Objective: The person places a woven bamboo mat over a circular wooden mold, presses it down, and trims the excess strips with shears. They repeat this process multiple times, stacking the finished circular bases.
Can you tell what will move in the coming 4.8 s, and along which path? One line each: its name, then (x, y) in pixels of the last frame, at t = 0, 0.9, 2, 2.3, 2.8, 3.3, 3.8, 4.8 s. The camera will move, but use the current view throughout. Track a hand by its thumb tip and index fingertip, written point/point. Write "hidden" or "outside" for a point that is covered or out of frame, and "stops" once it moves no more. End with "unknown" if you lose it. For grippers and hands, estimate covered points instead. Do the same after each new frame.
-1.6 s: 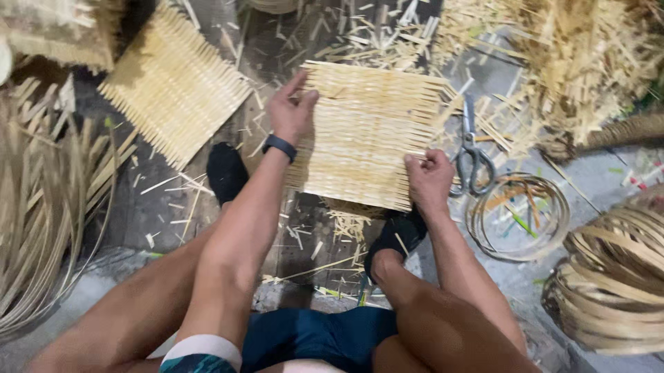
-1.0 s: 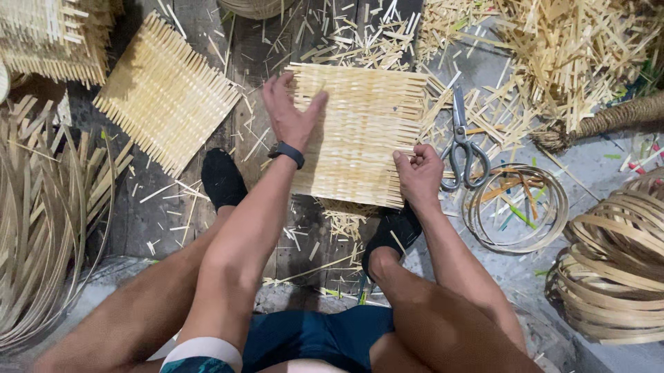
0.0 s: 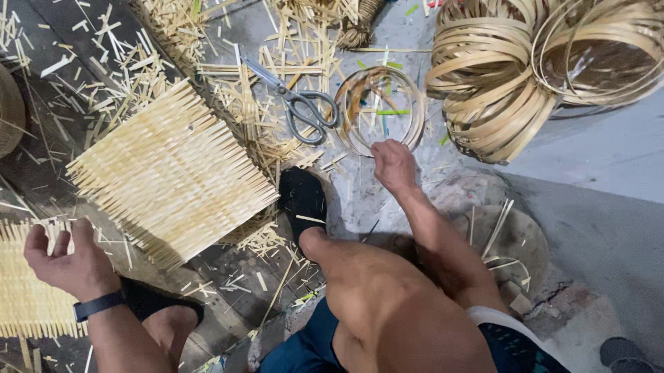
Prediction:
thin bamboo hoop: (381, 112) hidden (228, 106) (221, 97) (201, 124) (171, 82) (219, 124) (219, 135)
left hand: (86, 233)/(40, 230) (126, 191)/(83, 171) (39, 201)/(78, 218) (65, 207)/(90, 204) (79, 198)/(90, 194) (81, 181)/(67, 167) (107, 190)/(80, 185) (155, 186)/(147, 186)
right hand: (376, 150)/(374, 148) (317, 61)/(323, 51) (176, 73)/(202, 105) (183, 72)/(187, 99) (207, 116)/(207, 108) (114, 215)/(102, 175) (227, 86)/(226, 118) (227, 129)/(223, 119)

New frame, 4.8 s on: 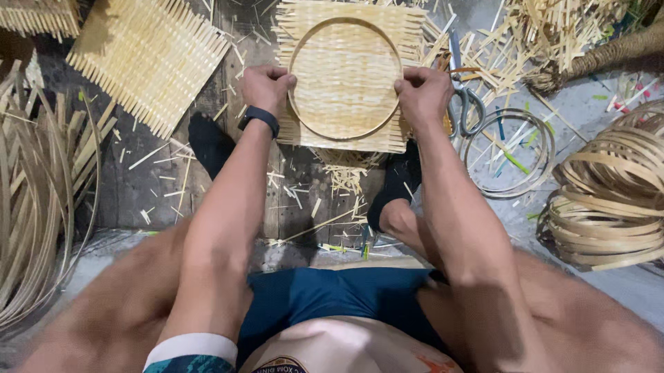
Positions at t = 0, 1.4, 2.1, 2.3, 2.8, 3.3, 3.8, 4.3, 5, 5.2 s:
woven bamboo mat: (348, 75) (358, 83) (346, 82) (347, 84) (351, 96) (351, 94) (365, 120) (333, 109) (367, 105) (371, 102)
thin bamboo hoop: (344, 79) (349, 88) (346, 88) (347, 92) (353, 95) (355, 95) (358, 120) (330, 114) (347, 106) (348, 106)
round wooden mold with handle: hidden hidden hidden hidden hidden hidden (361, 114) (332, 112) (348, 106) (351, 105)
large metal shears: (460, 91) (460, 91) (460, 91) (460, 91) (460, 91) (460, 91) (460, 91) (441, 117) (444, 147) (417, 120)
orange ribbon scrap: (460, 75) (460, 75) (460, 75) (460, 75) (460, 75) (460, 75) (460, 75) (467, 80) (481, 129) (444, 92)
left hand: (291, 79)/(285, 75) (347, 34)/(349, 18) (339, 17)/(343, 20) (341, 23)/(335, 35) (335, 37)/(332, 49) (340, 37)/(339, 39) (332, 157)/(342, 140) (360, 124)/(317, 87) (363, 126)/(338, 68) (365, 125)/(334, 70)
right hand: (398, 80)/(401, 70) (315, 152)/(318, 103) (367, 32)/(362, 29) (365, 27)/(368, 45) (334, 20)/(343, 33) (397, 32)/(406, 4) (446, 136)/(458, 129) (429, 136)/(432, 134) (419, 171)/(436, 155) (403, 136)/(427, 128)

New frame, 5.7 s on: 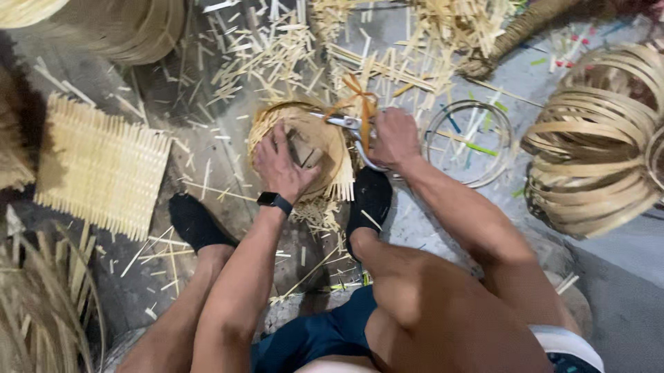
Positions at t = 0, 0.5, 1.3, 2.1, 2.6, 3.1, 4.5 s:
woven bamboo mat: (301, 151) (296, 159) (294, 154) (291, 162) (284, 157) (281, 161) (285, 164)
thin bamboo hoop: (299, 151) (296, 159) (297, 155) (291, 163) (284, 157) (282, 162) (285, 164)
round wooden mold with handle: (301, 149) (299, 155) (298, 152) (294, 161) (288, 158) (285, 162) (289, 165)
large metal shears: (358, 130) (356, 124) (340, 120) (327, 120) (332, 118) (337, 118) (348, 116)
orange ribbon scrap: (358, 102) (353, 102) (344, 98) (341, 94) (355, 96) (368, 91) (366, 86)
left hand: (317, 167)/(279, 120) (310, 184)/(292, 126) (310, 170)/(265, 134) (289, 184)/(291, 133) (310, 173)/(254, 136) (300, 193)/(276, 135) (290, 199)/(304, 150)
right hand: (371, 143)/(382, 125) (375, 131)/(384, 120) (363, 127)/(374, 112) (356, 136)/(360, 115) (359, 118)/(359, 102) (359, 125)/(369, 110) (364, 124)/(376, 105)

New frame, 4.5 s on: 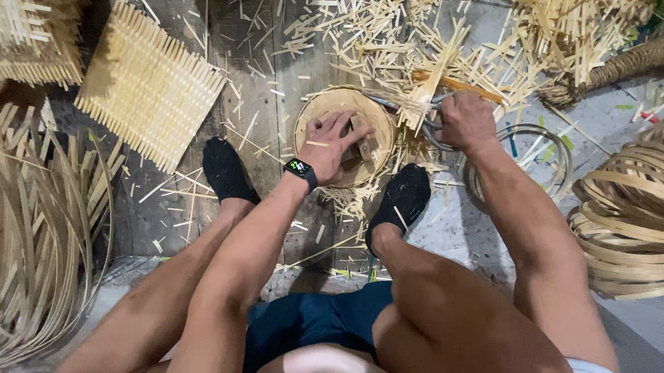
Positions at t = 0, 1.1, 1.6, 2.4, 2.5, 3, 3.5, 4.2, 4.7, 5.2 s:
woven bamboo mat: (344, 137) (346, 142) (356, 150) (353, 146) (355, 139) (350, 130) (357, 123) (320, 123) (331, 93) outside
thin bamboo hoop: (344, 137) (346, 142) (356, 150) (353, 146) (355, 139) (350, 130) (357, 123) (320, 123) (331, 93) outside
round wooden mold with handle: (348, 139) (348, 144) (358, 151) (354, 148) (355, 137) (351, 131) (366, 136) (431, 130) stops
large metal shears: (420, 110) (493, 88) stops
orange ribbon scrap: (451, 85) (460, 69) stops
left hand: (336, 173)/(369, 130) (346, 88)/(338, 87) (366, 101)/(358, 95) (311, 128)/(307, 127) (305, 133)/(310, 132) (324, 162)/(330, 162) (339, 148)/(333, 120) (269, 96)/(273, 103) (339, 159)/(349, 136) outside
right hand: (431, 123)/(450, 107) (399, 133)/(403, 126) (396, 128)/(404, 133) (399, 147)/(400, 150) (404, 150)/(398, 151) (383, 156)/(382, 160) (366, 149)/(386, 127) (462, 134)/(441, 112) (467, 140)/(449, 119) (464, 140)/(450, 116)

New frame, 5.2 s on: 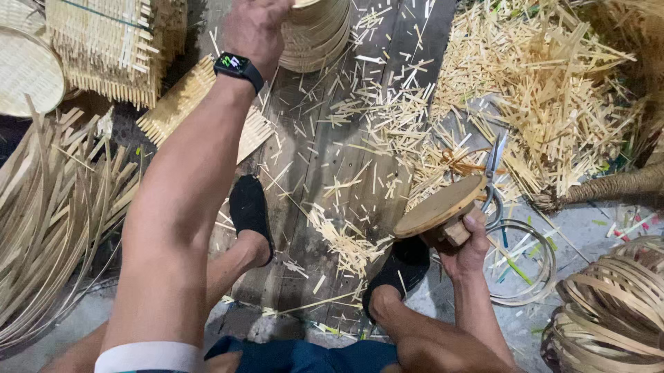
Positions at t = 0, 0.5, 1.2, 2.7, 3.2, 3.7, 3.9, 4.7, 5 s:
woven bamboo mat: (301, 3) outside (287, 9) hidden hidden hidden hidden hidden hidden
woven bamboo mat: (202, 116) (202, 116) (202, 116) (375, 182) stops
thin bamboo hoop: (301, 3) outside (287, 9) hidden hidden hidden hidden hidden hidden
thin bamboo hoop: (510, 262) (510, 262) (510, 262) (510, 262) (510, 262) (529, 259) (544, 261) (410, 187) (380, 186)
round wooden mold with handle: (442, 209) (439, 207) (361, 184) hidden hidden hidden hidden hidden hidden
left hand: (268, 20)/(293, 5) (274, 20)/(282, 16) (326, 172)/(323, 164) (344, 207)/(336, 190) (328, 183)/(323, 174) (323, 179)/(299, 160) (314, 161)/(284, 140) (323, 152)/(341, 148) (310, 157)/(315, 163)
right hand: (468, 219)/(456, 198) (464, 216)/(449, 199) (403, 188)/(380, 185) (410, 200)/(414, 187) (412, 201)/(416, 193) (483, 274)/(490, 275) (507, 279)/(508, 278) (515, 184)/(500, 168) (465, 172)/(443, 180)

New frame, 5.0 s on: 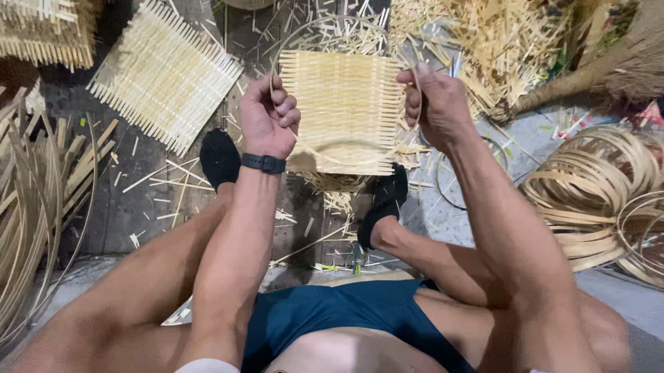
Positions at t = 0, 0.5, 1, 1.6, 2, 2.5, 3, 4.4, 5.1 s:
woven bamboo mat: (340, 113) (340, 113) (340, 113) (340, 113) (340, 113) (350, 104) (335, 112) (335, 125) (345, 114)
thin bamboo hoop: (345, 88) (331, 117) (333, 112) (335, 115) (333, 117) (341, 108) (335, 110) (335, 123) (341, 116)
left hand: (268, 75)/(275, 81) (283, 116)/(278, 108) (287, 113)/(281, 105) (287, 118)/(280, 111) (296, 104)/(288, 86) (335, 61)/(335, 62) (333, 53)/(329, 66) (300, 97)/(293, 100) (315, 153)/(329, 140)
right hand: (423, 64)/(403, 81) (380, 109)/(381, 99) (377, 103)/(379, 96) (379, 110)/(383, 106) (357, 119)/(368, 95) (313, 163)/(310, 128) (349, 57)/(345, 59) (313, 51)/(320, 58) (434, 139)/(445, 133)

